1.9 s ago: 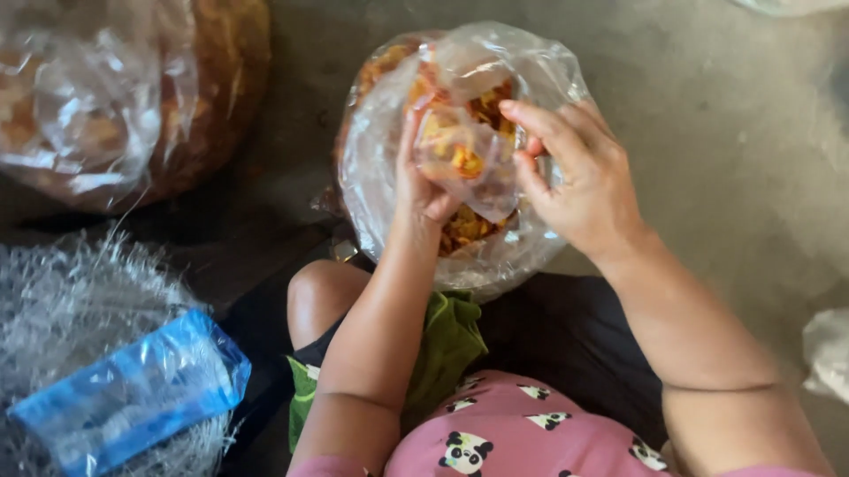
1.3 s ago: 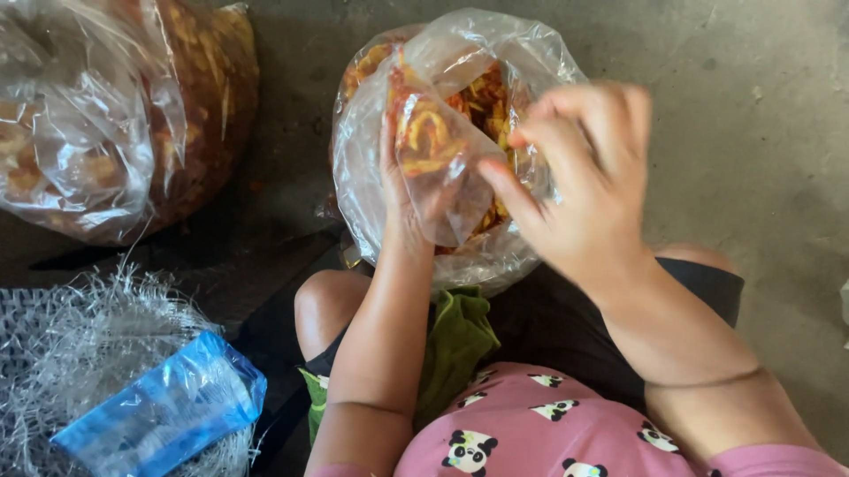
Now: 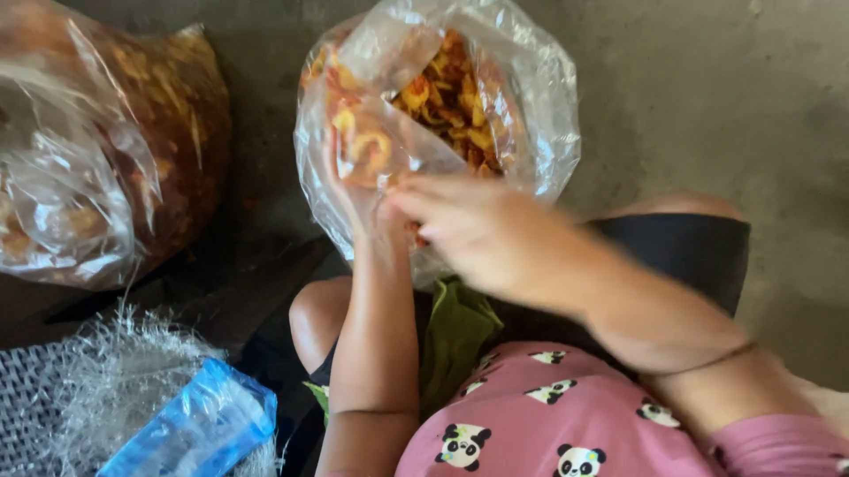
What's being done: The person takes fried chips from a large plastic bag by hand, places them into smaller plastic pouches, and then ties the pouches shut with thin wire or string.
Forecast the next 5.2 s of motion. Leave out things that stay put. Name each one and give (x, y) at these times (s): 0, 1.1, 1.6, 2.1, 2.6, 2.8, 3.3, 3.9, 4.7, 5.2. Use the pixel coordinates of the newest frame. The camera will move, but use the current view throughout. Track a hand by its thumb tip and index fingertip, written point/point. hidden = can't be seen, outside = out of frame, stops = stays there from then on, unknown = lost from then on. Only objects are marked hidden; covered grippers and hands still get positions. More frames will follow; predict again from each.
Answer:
small clear plastic pouch of chips: (375, 143) (366, 155) (362, 148) (367, 144) (374, 146) (385, 151) (377, 151) (378, 135) (364, 127) (398, 104)
long fried chip: hidden hidden hidden hidden hidden hidden hidden (505, 128) (397, 134) (468, 111)
left hand: (341, 128)/(360, 102) (307, 122)/(343, 91) (301, 120)/(328, 87) (309, 120)/(333, 100) (312, 128)/(344, 110) (323, 128)/(344, 117) (318, 133)/(334, 117) (319, 120)/(353, 102) (334, 121)/(366, 102) (318, 130)/(351, 110)
right hand: (433, 226)/(387, 201) (425, 149)/(434, 155) (443, 163)/(439, 162) (473, 189)/(459, 170) (431, 191)/(429, 197) (446, 205)/(443, 198) (459, 177)/(449, 173) (530, 128)/(519, 95) (423, 143)/(440, 162) (500, 110)/(509, 106)

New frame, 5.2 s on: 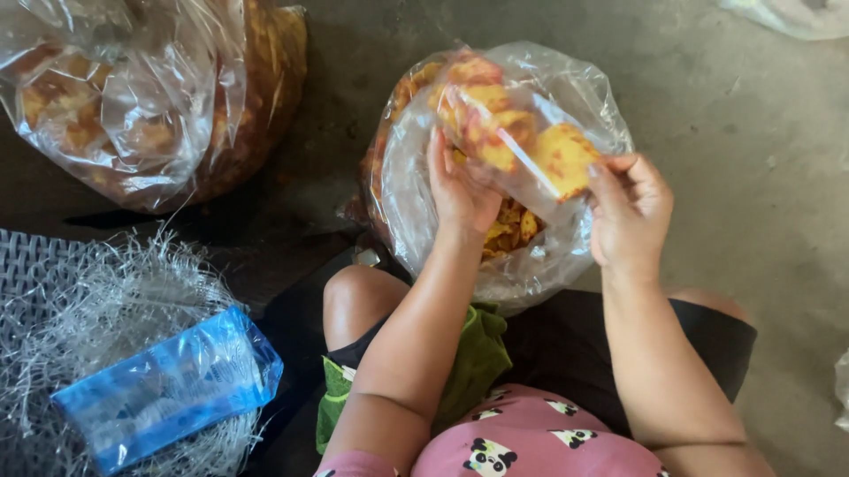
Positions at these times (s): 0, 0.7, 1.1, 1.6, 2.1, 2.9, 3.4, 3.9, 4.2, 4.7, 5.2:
small clear plastic pouch of chips: (507, 133) (519, 161) (498, 149) (495, 138) (484, 136) (509, 149) (496, 162) (493, 164) (494, 162) (514, 171) (494, 164)
broad flat fried chip: hidden hidden hidden hidden hidden hidden hidden hidden hidden (532, 283) (608, 171)
left hand: (431, 130)/(460, 124) (466, 130)/(503, 125) (471, 130)/(495, 114) (485, 146)/(474, 125) (489, 141)/(467, 134) (514, 150)/(511, 133) (483, 144)/(486, 137) (478, 142)/(487, 137) (478, 142)/(488, 137) (504, 146)/(513, 138) (454, 152)/(470, 138)
right hand: (593, 166)/(602, 166) (560, 204)/(570, 203) (519, 204)/(515, 183) (536, 202)/(533, 178) (528, 179)/(528, 146) (560, 183)/(548, 164) (600, 191)/(590, 186) (513, 204)/(513, 197) (519, 220)/(521, 214) (554, 284)/(553, 274) (609, 185)/(605, 190)

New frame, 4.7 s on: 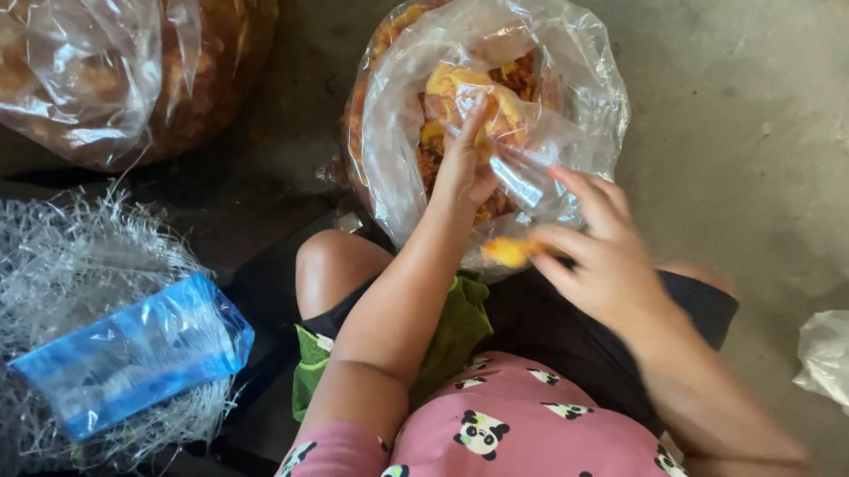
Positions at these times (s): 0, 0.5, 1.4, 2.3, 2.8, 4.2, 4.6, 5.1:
small clear plastic pouch of chips: (497, 130) (475, 121) (499, 127) (495, 105) (505, 103) (542, 89) (692, 289) outside
broad flat fried chip: (512, 250) (597, 128) (541, 139) hidden hidden hidden hidden hidden
left hand: (487, 100)/(498, 93) (432, 107)/(452, 92) (455, 99)/(477, 93) (484, 105)/(440, 82) (504, 109)/(472, 71) (531, 152)/(494, 56) (547, 331)/(573, 263) outside/(715, 417)
right hand: (535, 251)/(534, 241) (597, 145)/(593, 149) (579, 152)/(578, 176) (559, 143)/(584, 158) (588, 144)/(552, 99) (610, 176)/(622, 149) (827, 269)/(804, 242) outside/(720, 470)

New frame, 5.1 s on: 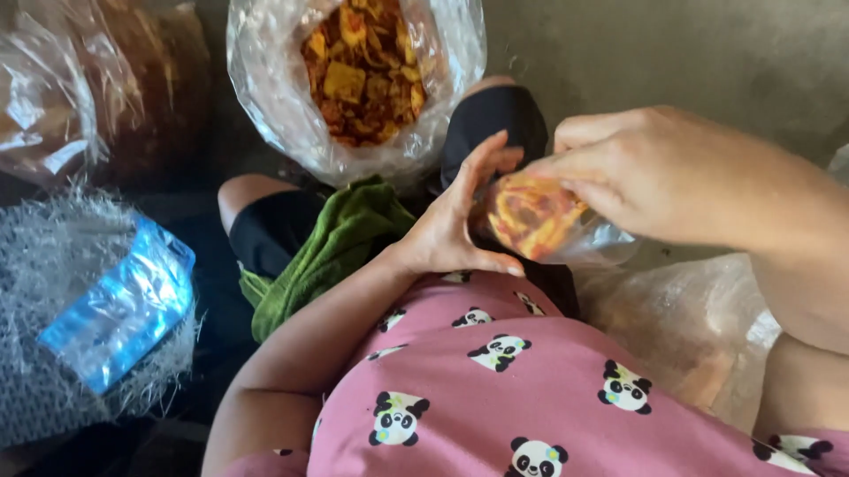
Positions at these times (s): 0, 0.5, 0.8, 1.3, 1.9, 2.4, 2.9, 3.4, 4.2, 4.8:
small clear plastic pouch of chips: (544, 219) (550, 257) (543, 242) (543, 241) (540, 229) (528, 219) (516, 158) (494, 153) (491, 160) (492, 162)
left hand: (517, 276)/(500, 137) (545, 292)/(530, 179) (535, 287)/(515, 170) (534, 286)/(519, 175) (530, 276)/(503, 172) (522, 265)/(485, 167) (528, 185)/(499, 95) (503, 132)/(486, 82) (520, 107)/(522, 109) (523, 114)/(530, 100)
right hand: (573, 186)/(520, 180) (589, 261)/(522, 224) (593, 253)/(542, 236) (603, 239)/(533, 217) (593, 218)/(545, 200) (570, 222)/(521, 201) (514, 70)/(496, 77) (519, 94)/(514, 90) (512, 93)/(499, 93) (518, 85)/(496, 88)

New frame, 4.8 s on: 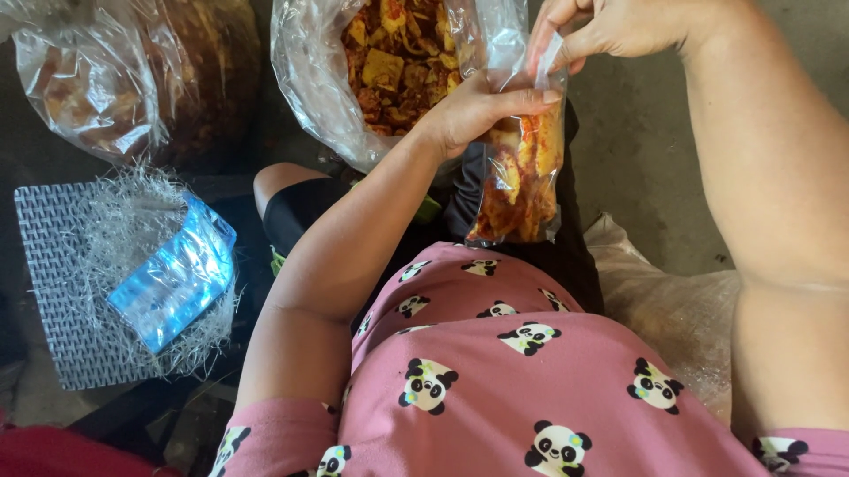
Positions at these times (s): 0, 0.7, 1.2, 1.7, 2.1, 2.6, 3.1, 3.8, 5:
small clear plastic pouch of chips: (520, 152) (530, 152) (490, 126) (486, 109) (491, 115) (441, 143) (352, 194) (324, 196) (215, 226)
left hand: (553, 102)/(564, 88) (538, 77)/(547, 70) (473, 31)/(483, 34) (460, 22)/outside (478, 20)/(485, 35) (467, 79)/(472, 61) (388, 168)/(382, 96) (344, 206)/(347, 113) (119, 194)/(158, 185)
right hand: (552, 71)/(528, 75) (530, 18)/(514, 15) (565, 162)/(523, 64) (498, 183)/(507, 52) (509, 187)/(507, 71) (530, 61)/(507, 12) (399, 137)/(366, 122) (363, 144)/(363, 144) (345, 146)/(326, 140)

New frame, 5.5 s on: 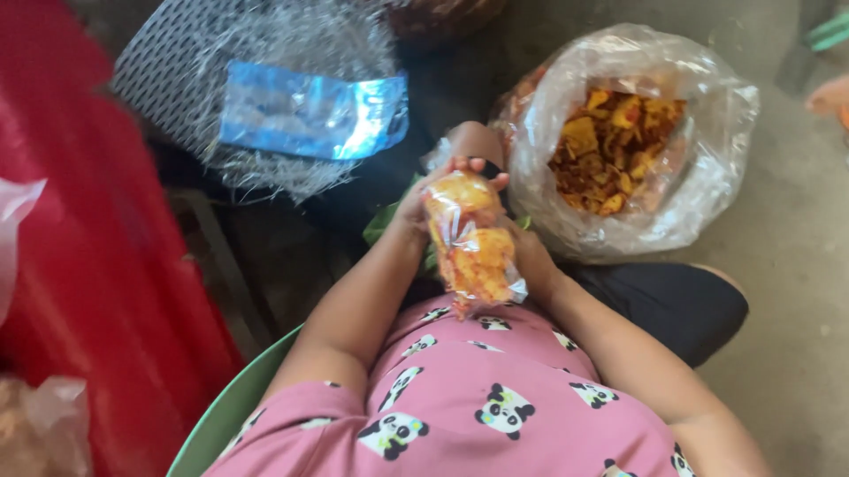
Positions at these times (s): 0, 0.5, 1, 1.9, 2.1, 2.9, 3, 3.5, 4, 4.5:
small clear plastic pouch of chips: (471, 238) (452, 219) outside (305, 127) (305, 129) (302, 122) (300, 122) (500, 101) (672, 165) (668, 229)
thin silver tie string: hidden hidden hidden hidden (394, 53) outside outside outside (764, 242) (724, 174)
green towel: (411, 238) (420, 249) (441, 238) stops
left hand: (451, 159)/(459, 166) (431, 146)/(435, 153) outside (333, 104)/(338, 115) (333, 104)/(337, 115) (311, 99)/(323, 111) (311, 95)/(323, 108) (548, 9)/(584, 43) (705, 63)/(707, 98) (749, 224)/(726, 248)
right hand: (482, 245)/(485, 232) (492, 242)/(485, 233) (490, 87)/(473, 89) (401, 43)/(396, 60) (397, 46)/(401, 56) outside outside outside (814, 252)/(818, 249) (732, 211)/(729, 204)

